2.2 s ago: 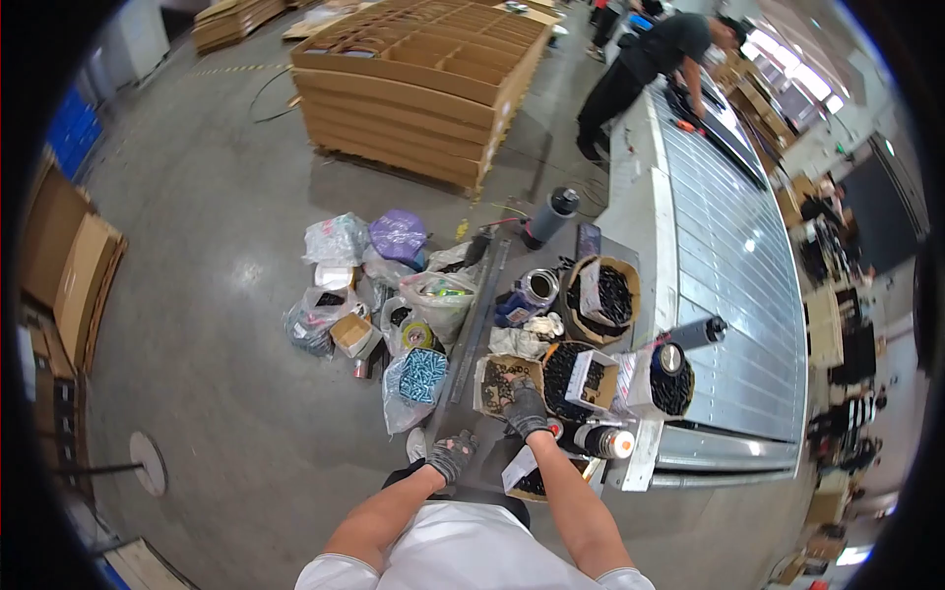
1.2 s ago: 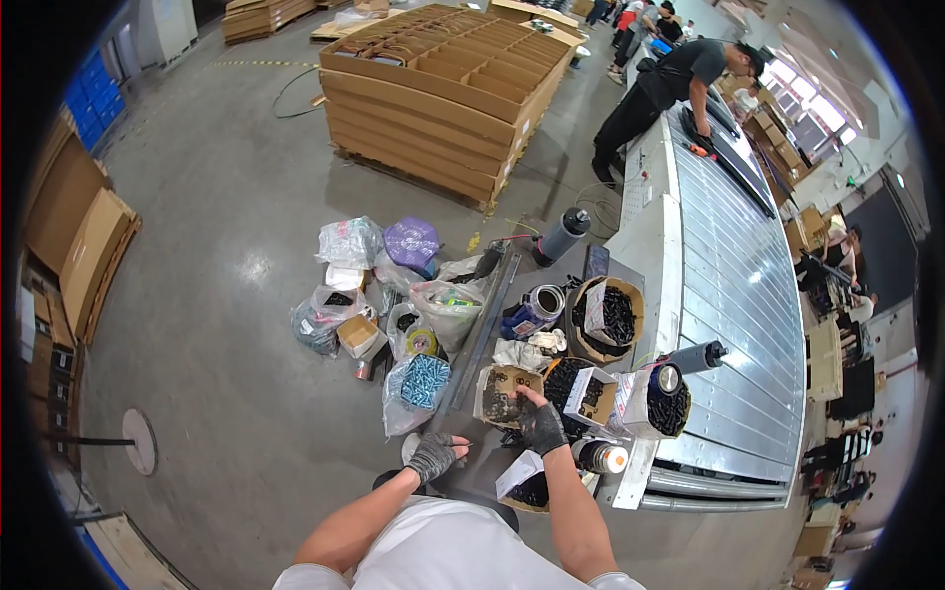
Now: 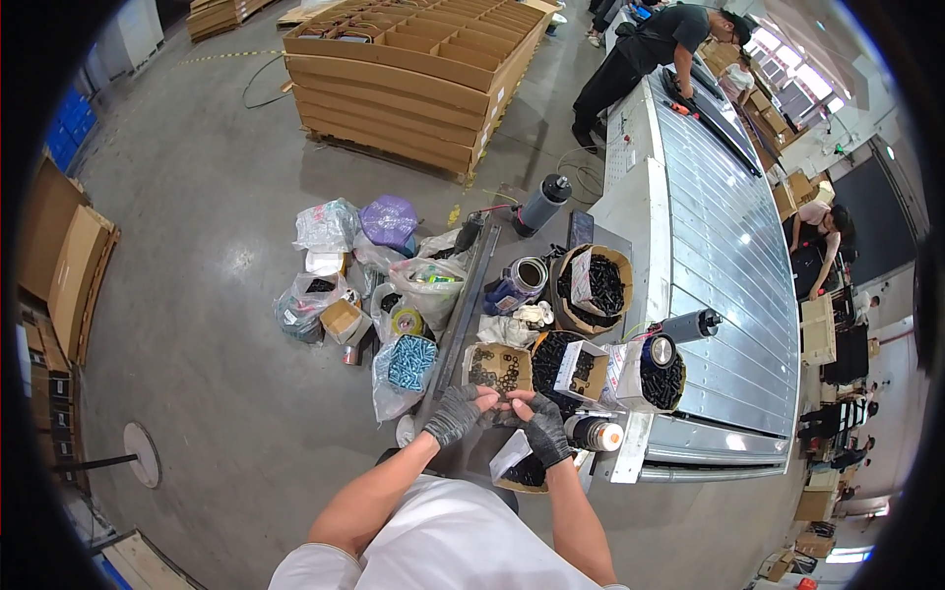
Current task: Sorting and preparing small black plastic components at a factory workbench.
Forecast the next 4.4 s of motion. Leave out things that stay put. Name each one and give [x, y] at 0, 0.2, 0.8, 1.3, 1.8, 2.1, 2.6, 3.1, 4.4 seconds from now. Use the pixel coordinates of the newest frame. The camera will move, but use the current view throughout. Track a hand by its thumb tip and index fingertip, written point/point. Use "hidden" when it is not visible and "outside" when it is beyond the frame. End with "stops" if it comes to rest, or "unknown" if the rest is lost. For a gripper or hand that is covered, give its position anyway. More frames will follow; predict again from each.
right hand: [516, 402]/[509, 395] [517, 401]/[508, 395] [515, 407]/[506, 403] [518, 403]/[516, 399] [516, 406]/[513, 402] [517, 409]/[510, 405] [520, 426]/[514, 404] [524, 416]/[516, 404] [514, 407]/[509, 400]

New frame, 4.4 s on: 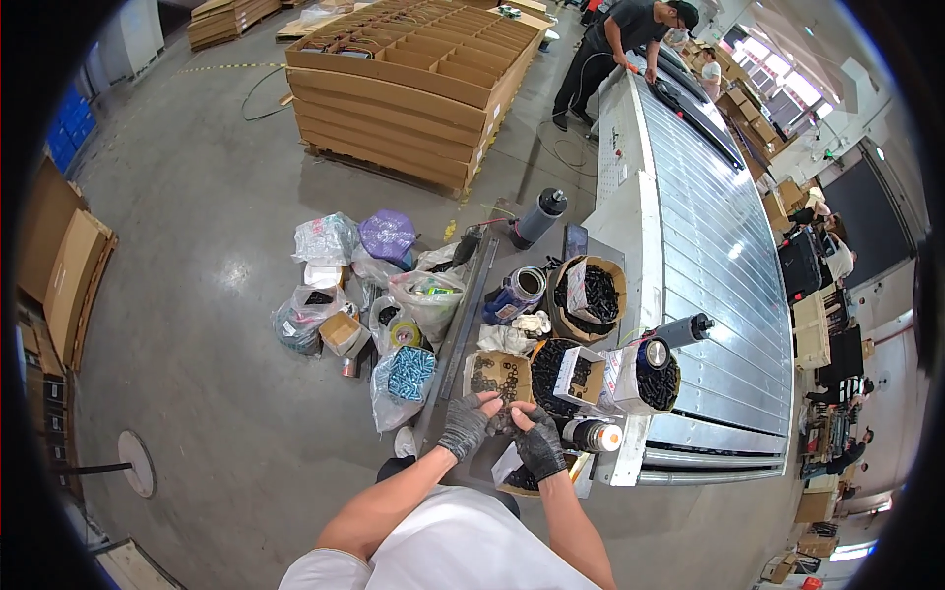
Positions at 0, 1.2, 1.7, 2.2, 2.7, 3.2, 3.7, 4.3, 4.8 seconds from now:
handful of small black screws and washers: [503, 410] [505, 467] [515, 485] [511, 481] [518, 452] hidden hidden hidden hidden
left hand: [499, 402]/[499, 396] [499, 466]/[504, 460] [511, 488]/[510, 482] [505, 482]/[498, 470] [456, 472]/[454, 468] [481, 443]/[480, 431] [485, 433]/[478, 424] [479, 425]/[473, 433] [469, 426]/[451, 422]
right hand: [516, 412]/[511, 405] [510, 473]/[512, 469] [518, 489]/[517, 487] [523, 485]/[523, 483] [518, 447]/[521, 447] [521, 459]/[526, 459] [525, 490]/[523, 486] [542, 498]/[537, 495] [568, 494]/[561, 494]

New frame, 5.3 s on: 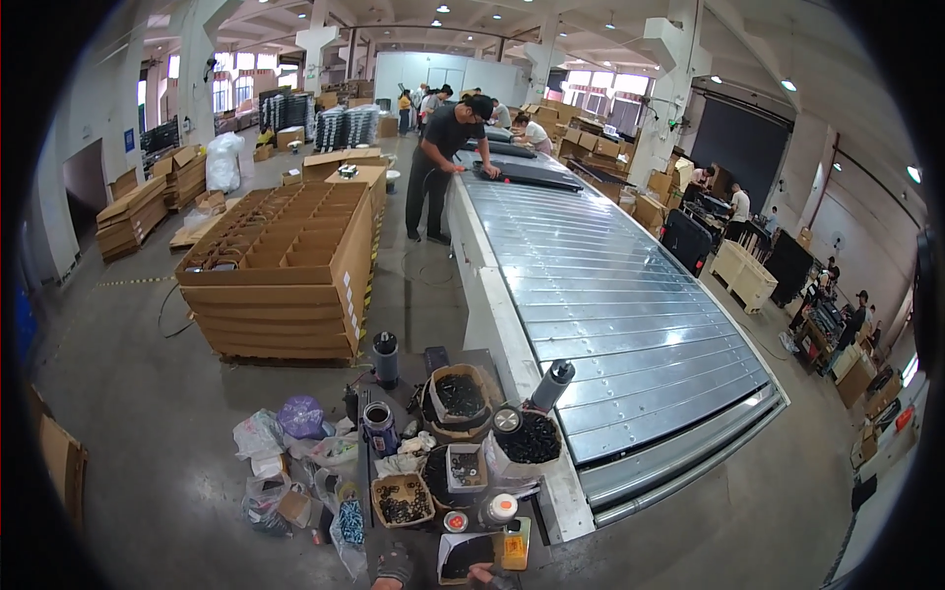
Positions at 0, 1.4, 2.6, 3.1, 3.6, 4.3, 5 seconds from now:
left hand: [407, 558]/[401, 547] [403, 527]/[406, 524] [414, 519]/[420, 520] [406, 517]/[421, 520] [409, 517]/[422, 513] [417, 528]/[423, 531] [420, 527]/[426, 530]
right hand: [478, 568]/[472, 571] [442, 537]/[436, 533] [427, 523]/[424, 519] [450, 526]/[438, 518] [432, 536]/[421, 515] [445, 517]/[437, 511] [435, 529]/[427, 513]

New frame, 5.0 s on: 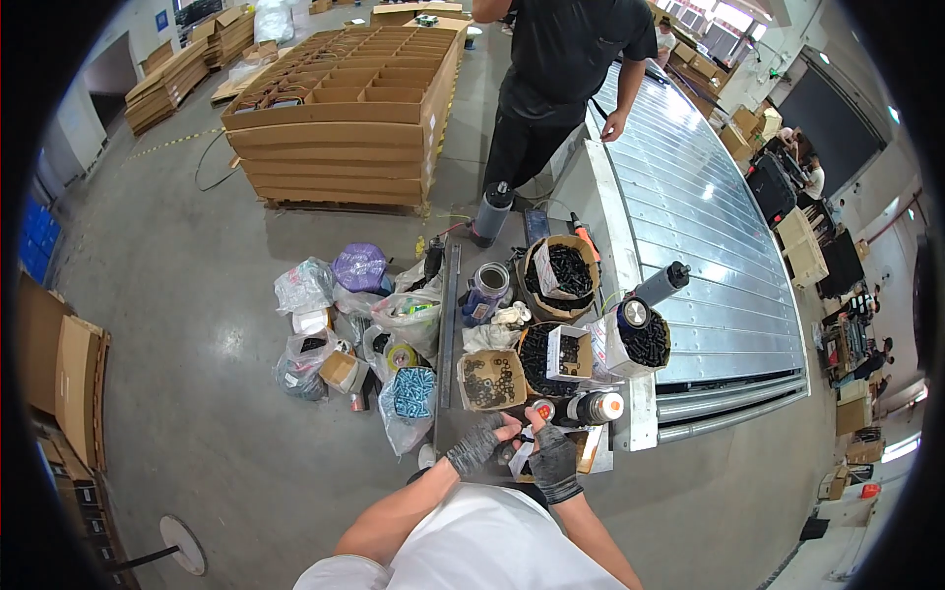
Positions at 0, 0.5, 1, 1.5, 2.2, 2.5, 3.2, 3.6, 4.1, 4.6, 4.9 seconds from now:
handful of small black screws and washers: [524, 431] [526, 427] [530, 450] [533, 472] [540, 482] [543, 486] [535, 435] hidden hidden hidden hidden
left hand: [517, 426]/[518, 428] [518, 424]/[520, 430] [514, 434]/[518, 436] [529, 469]/[529, 470] [527, 503]/[531, 497] [520, 493]/[518, 480] [460, 478]/[460, 474] [502, 469]/[493, 444] [514, 451]/[505, 441] [507, 447]/[495, 445] [508, 456]/[499, 445]
right hand: [535, 430]/[530, 411] [539, 418]/[524, 408] [517, 441]/[517, 421] [543, 471]/[545, 466] [548, 509]/[553, 502] [545, 492]/[550, 486] [530, 431]/[535, 430] [549, 450]/[558, 447] [562, 460]/[568, 451] stops

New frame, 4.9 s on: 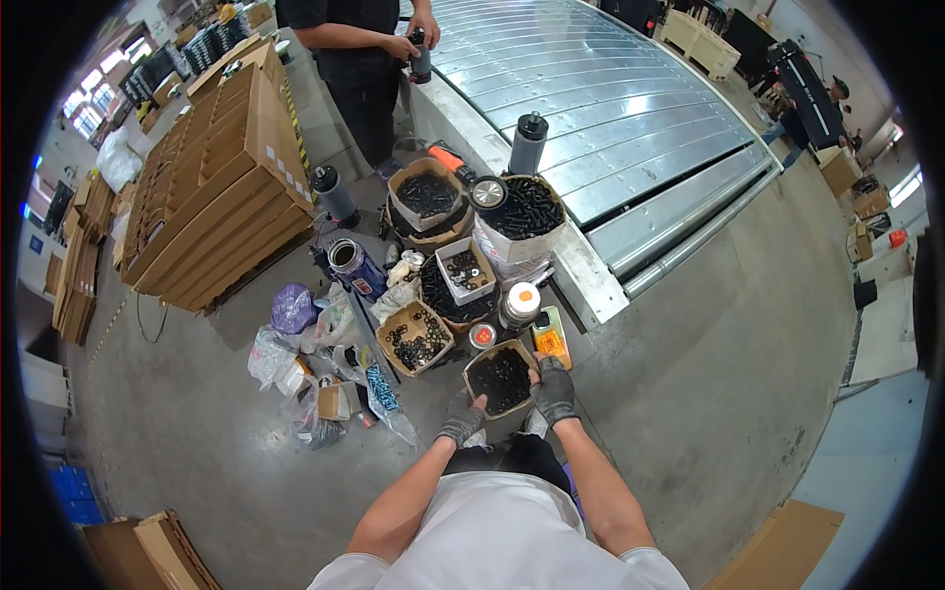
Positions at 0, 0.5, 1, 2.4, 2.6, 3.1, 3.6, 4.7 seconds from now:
left hand: [481, 395]/[472, 388] [471, 410]/[458, 397] [465, 416]/[456, 407] outside outside [801, 404]/[812, 397] [730, 363]/[727, 359] [815, 225]/[814, 225]
right hand: [533, 371]/[535, 356] [480, 381]/[477, 368] [478, 383]/[477, 373] [579, 438]/[578, 432] [607, 451]/[607, 446] [648, 440]/[650, 437] [690, 404]/[687, 407] [812, 258]/[811, 261]

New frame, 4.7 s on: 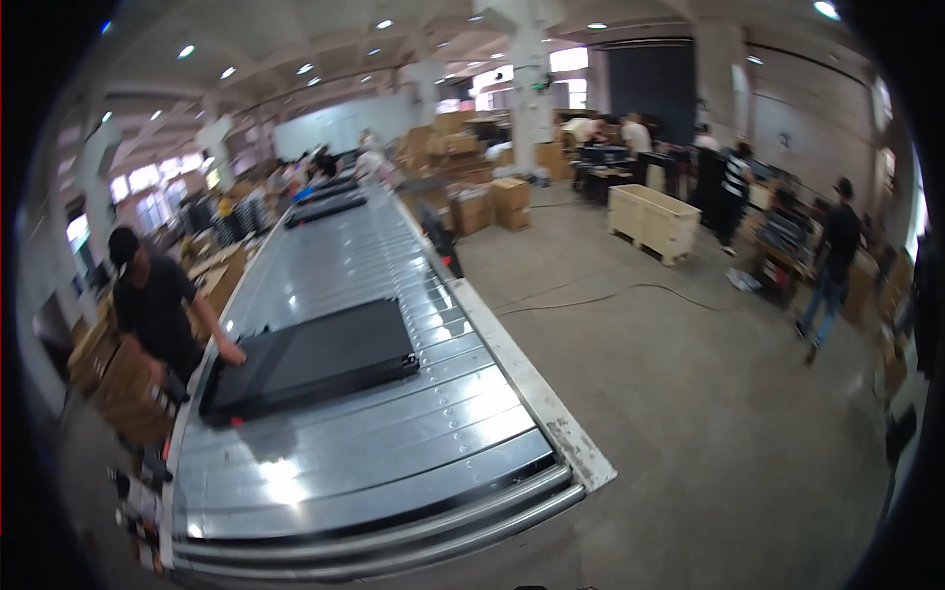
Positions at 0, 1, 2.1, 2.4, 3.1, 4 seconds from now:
black walking treadmill: [440, 243] [440, 243] [440, 243] [410, 273] [410, 224] [426, 173]
left hand: outside [603, 327]/[602, 334] [490, 329]/[488, 335] [476, 343]/[473, 347] [484, 315]/[480, 317] [475, 254]/[477, 261]
right hand: outside [668, 329]/[672, 329] [493, 292]/[494, 299] [458, 313]/[456, 319] [460, 270]/[462, 272] [482, 229]/[484, 237]

